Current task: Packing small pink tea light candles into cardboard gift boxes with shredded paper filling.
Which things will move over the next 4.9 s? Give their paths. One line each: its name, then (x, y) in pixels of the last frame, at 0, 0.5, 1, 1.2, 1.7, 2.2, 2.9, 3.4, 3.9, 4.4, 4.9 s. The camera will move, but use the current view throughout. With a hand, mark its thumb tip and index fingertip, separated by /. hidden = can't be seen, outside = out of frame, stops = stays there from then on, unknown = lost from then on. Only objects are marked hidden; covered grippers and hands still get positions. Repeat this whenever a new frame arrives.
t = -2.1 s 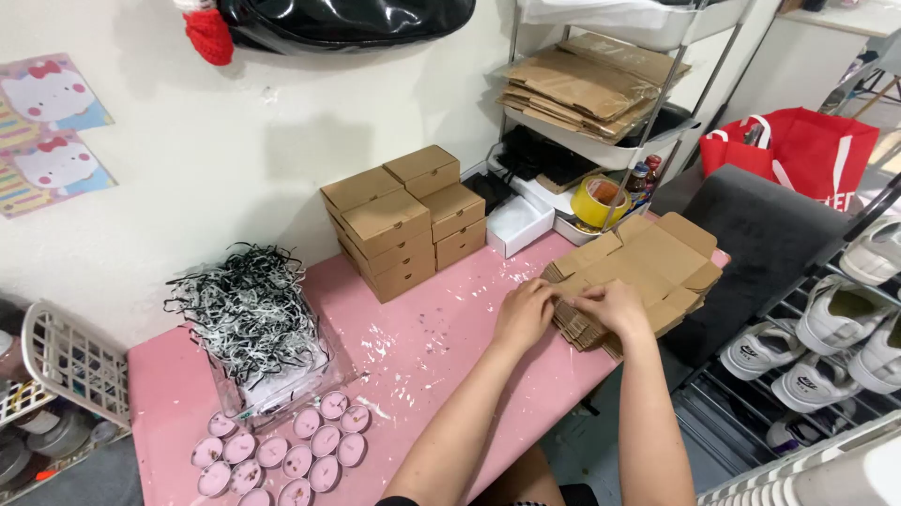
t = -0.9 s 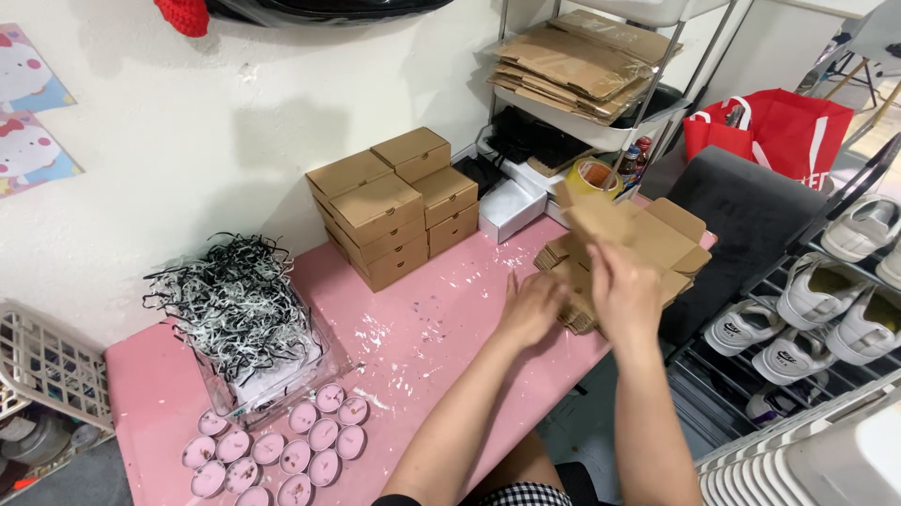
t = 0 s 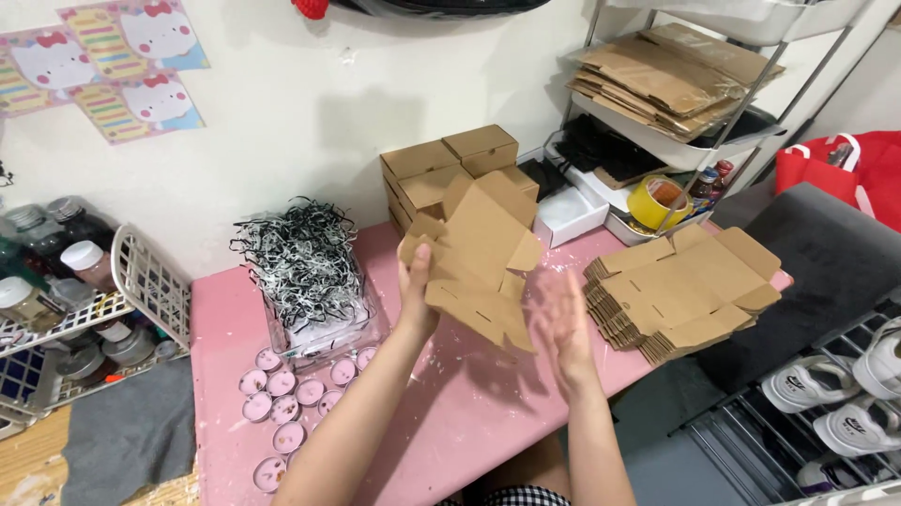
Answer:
brown cardboard gift box: (472, 264) (484, 280) (486, 298) (496, 299) (498, 280) (502, 275) (498, 305) (492, 324) stops
tuft of black and white shredded paper: hidden hidden hidden hidden hidden hidden hidden hidden hidden (313, 291) (322, 270)
left hand: (427, 252)/(421, 229) (440, 284)/(417, 238) (439, 351)/(440, 250) (443, 413)/(445, 263) (473, 320)/(463, 258) (481, 315)/(456, 278) (469, 336)/(459, 303) (481, 343)/(445, 303) (345, 260)/(341, 237) (304, 330)/(300, 282) (294, 294)/(298, 297)
right hand: (572, 328)/(569, 271) (536, 328)/(550, 268) (517, 345)/(534, 276) (530, 345)/(545, 281) (562, 322)/(547, 293) (530, 320)/(556, 283) (516, 332)/(529, 304) (530, 348)/(538, 310) (400, 315)/(391, 286) (324, 298)/(319, 292) (344, 261)/(337, 254)

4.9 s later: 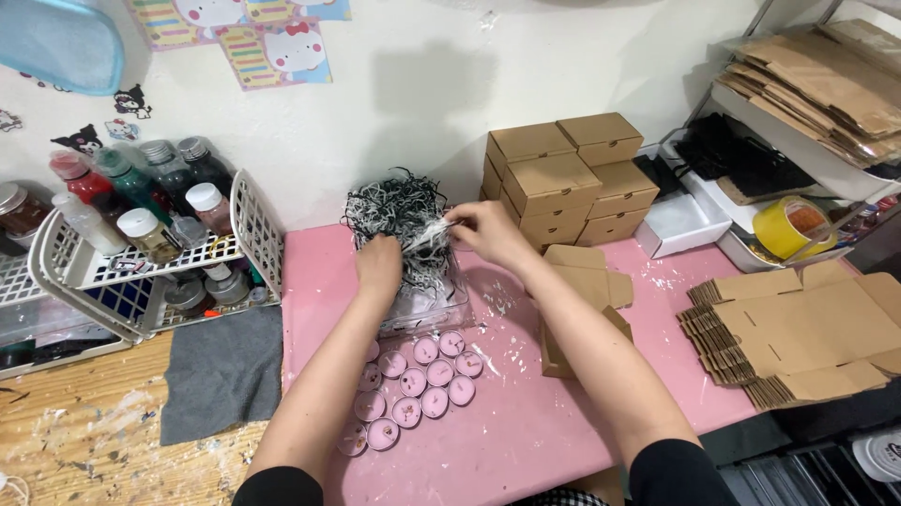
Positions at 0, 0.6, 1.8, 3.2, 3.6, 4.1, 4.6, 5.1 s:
tuft of black and white shredded paper: (429, 235) (616, 265) (599, 352) (589, 346) (595, 345) stops
pink tea light candle: (469, 364) (469, 364) (469, 364) (469, 364) (469, 364) (469, 364) (469, 364) (495, 350)
left hand: (386, 251)/(388, 255) (406, 277)/(412, 251) (575, 345)/(575, 325) (535, 335)/(536, 331) (565, 315)/(581, 316) (516, 313)/(536, 304) (440, 287)/(441, 288) (415, 296)/(427, 285)
right hand: (452, 229)/(446, 221) (666, 270)/(659, 255) (630, 356)/(622, 330) (618, 357)/(613, 334) (643, 341)/(634, 325) (599, 388)/(596, 360) (510, 379)/(505, 349) (496, 366)/(493, 332)

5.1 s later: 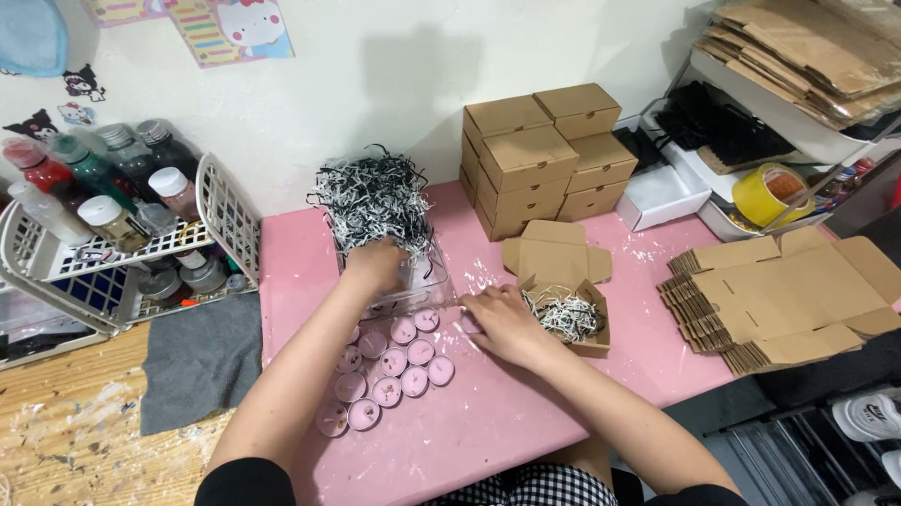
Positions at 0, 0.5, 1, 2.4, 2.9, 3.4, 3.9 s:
pink tea light candle: (470, 323) (622, 263) (631, 298) (631, 298) hidden hidden hidden
small clear plastic bag: hidden hidden hidden (607, 249) (586, 277) (583, 309) (576, 309)
left hand: (391, 275)/(403, 263) (441, 244)/(446, 237) (523, 276)/(519, 279) (594, 233)/(589, 226) (592, 247)/(590, 227) (603, 273)/(601, 264) (611, 267)/(597, 273)
right hand: (470, 338)/(466, 306) (608, 274)/(621, 237) (657, 224)/(661, 220) (637, 244)/(657, 225) (613, 263)/(618, 242) (617, 279)/(617, 272) (613, 313)/(616, 302)

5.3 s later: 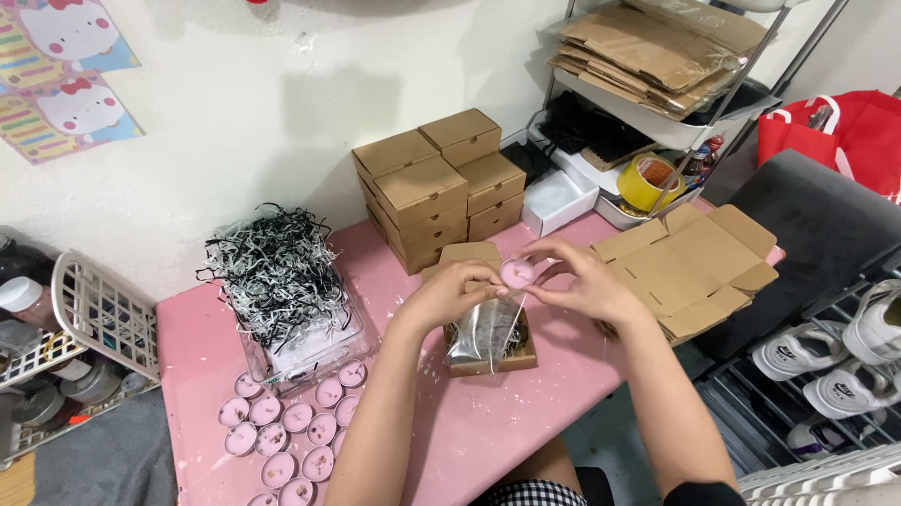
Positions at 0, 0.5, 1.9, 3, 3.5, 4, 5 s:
brown cardboard gift box: (487, 329) (487, 329) (487, 329) (477, 315) (476, 293) (479, 289) (474, 295)
tuft of black and white shredded paper: (486, 336) (486, 336) (486, 336) (481, 328) (480, 313) (486, 316) (478, 308)
pink tea light candle: (517, 273) (505, 297) (498, 316) (496, 332) (499, 317) (510, 325) (499, 316)
left hand: (505, 297)/(504, 291) (501, 286)/(499, 284) (446, 334)/(441, 306) (482, 340)/(448, 294) (494, 351)/(446, 278) (505, 359)/(460, 289) (495, 338)/(438, 278)
right hand: (533, 289)/(530, 245) (533, 298)/(511, 265) (515, 311)/(511, 302) (527, 319)/(525, 307) (521, 292)/(515, 292) (525, 295)/(550, 273) (533, 299)/(524, 295)

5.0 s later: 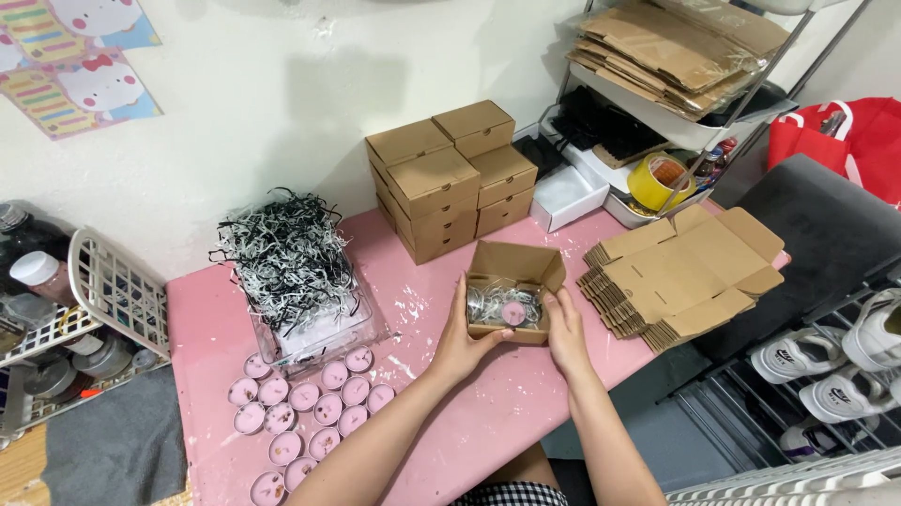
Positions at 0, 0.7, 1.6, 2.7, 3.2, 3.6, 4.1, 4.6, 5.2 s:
brown cardboard gift box: (510, 298) (508, 305) (507, 307) (504, 307) (496, 305) (522, 259) (503, 156) stops
left hand: (511, 335)/(456, 272) (507, 336)/(463, 281) (504, 334)/(457, 278) (488, 316)/(478, 289) (487, 317)/(450, 284) (494, 306)/(450, 260) (453, 220)/(403, 200) (452, 222)/(395, 207) (610, 333)/(615, 289)
right hand: (549, 297)/(539, 293) (548, 298)/(552, 275) (554, 299)/(541, 284) (527, 316)/(531, 297) (523, 317)/(534, 294) (554, 274)/(565, 253) (532, 142)/(539, 144) (544, 174)/(573, 151) (629, 288)/(631, 282)

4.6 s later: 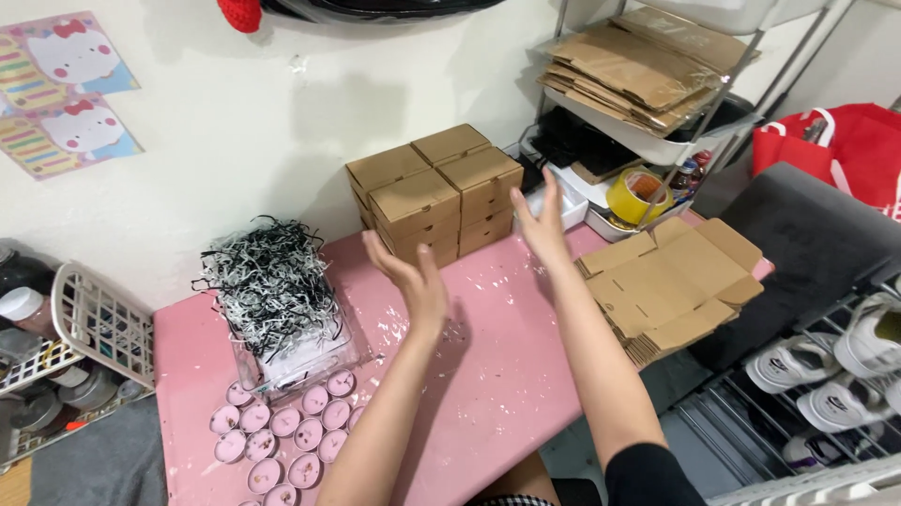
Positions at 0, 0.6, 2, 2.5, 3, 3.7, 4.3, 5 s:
brown cardboard gift box: (670, 281) (677, 282) (459, 291) (465, 319) (467, 330) (482, 340) stops
left hand: (426, 243)/(370, 231) (592, 348)/(594, 303) (400, 294)/(391, 255) (422, 356)/(390, 308) (455, 366)/(418, 303) (478, 411)/(475, 341) (472, 367)/(460, 369) (487, 400)/(468, 381)
right hand: (517, 192)/(546, 168) (611, 301)/(613, 294) (548, 391)/(572, 300) (501, 338)/(530, 283) (489, 364)/(499, 290) (507, 351)/(516, 310) (507, 364)/(513, 365) (497, 399)/(513, 384)

